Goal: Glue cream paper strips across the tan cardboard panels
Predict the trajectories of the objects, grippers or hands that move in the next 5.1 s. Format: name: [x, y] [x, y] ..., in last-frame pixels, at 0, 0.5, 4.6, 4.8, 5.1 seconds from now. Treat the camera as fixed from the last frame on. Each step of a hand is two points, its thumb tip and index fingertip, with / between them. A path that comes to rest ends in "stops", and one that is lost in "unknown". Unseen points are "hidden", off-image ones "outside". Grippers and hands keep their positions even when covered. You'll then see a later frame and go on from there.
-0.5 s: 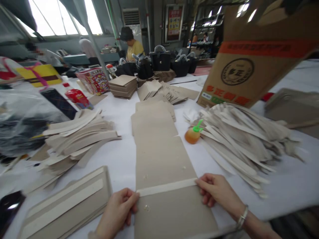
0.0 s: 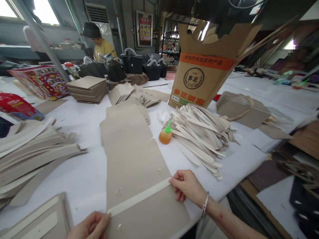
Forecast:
narrow cream paper strip: [140, 197] [140, 197] [145, 194] stops
narrow cream paper strip: hidden hidden [156, 232] [142, 197] [136, 174]
right hand: [169, 180]/[173, 184] [169, 180]/[174, 185] [191, 222]/outside [169, 184]/[177, 188] [160, 160]/[165, 162]

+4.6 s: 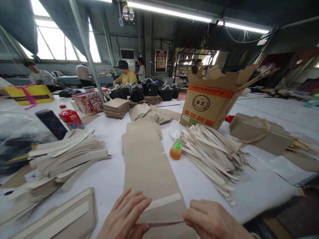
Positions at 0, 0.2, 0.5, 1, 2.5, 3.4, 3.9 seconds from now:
narrow cream paper strip: [164, 224] [154, 199] [149, 181] stops
left hand: [145, 228]/[151, 208] [132, 205]/[129, 217] [131, 183]/[125, 195] [130, 181]/[124, 189] [131, 179]/[124, 193] [128, 184]/[125, 190] [126, 188]/[137, 176]
right hand: [194, 222]/[192, 237] [177, 191]/[184, 196] [170, 172]/[174, 175] [170, 171]/[174, 176] [170, 172]/[173, 174] [169, 172]/[174, 176] [173, 171]/[160, 163]

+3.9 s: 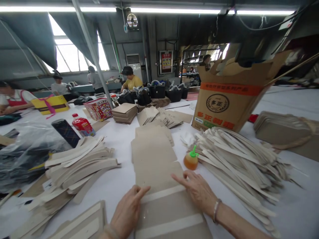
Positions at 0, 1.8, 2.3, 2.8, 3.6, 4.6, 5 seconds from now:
narrow cream paper strip: hidden hidden hidden [166, 200] [158, 168] stops
right hand: [189, 184]/[173, 174] [219, 165]/[218, 165] [215, 185]/[215, 190] [192, 195]/[197, 203] [177, 164]/[181, 167] stops

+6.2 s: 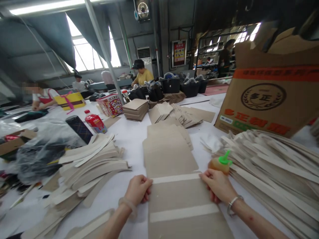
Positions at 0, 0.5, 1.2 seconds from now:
left hand: [153, 177]/[150, 185] [151, 179]/[150, 187] [155, 188]/[171, 182]
right hand: [200, 174]/[204, 181] [200, 174]/[204, 180] [196, 179]/[181, 179]

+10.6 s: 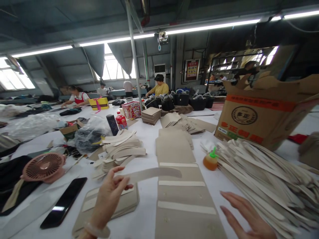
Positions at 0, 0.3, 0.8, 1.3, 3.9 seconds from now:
wide cream paper strip: [150, 173] [181, 218] [177, 217] [200, 227] [187, 225]
left hand: [128, 176]/[125, 171] [148, 208]/[146, 196] [145, 198]/[144, 197] [160, 213]/[158, 212] unknown

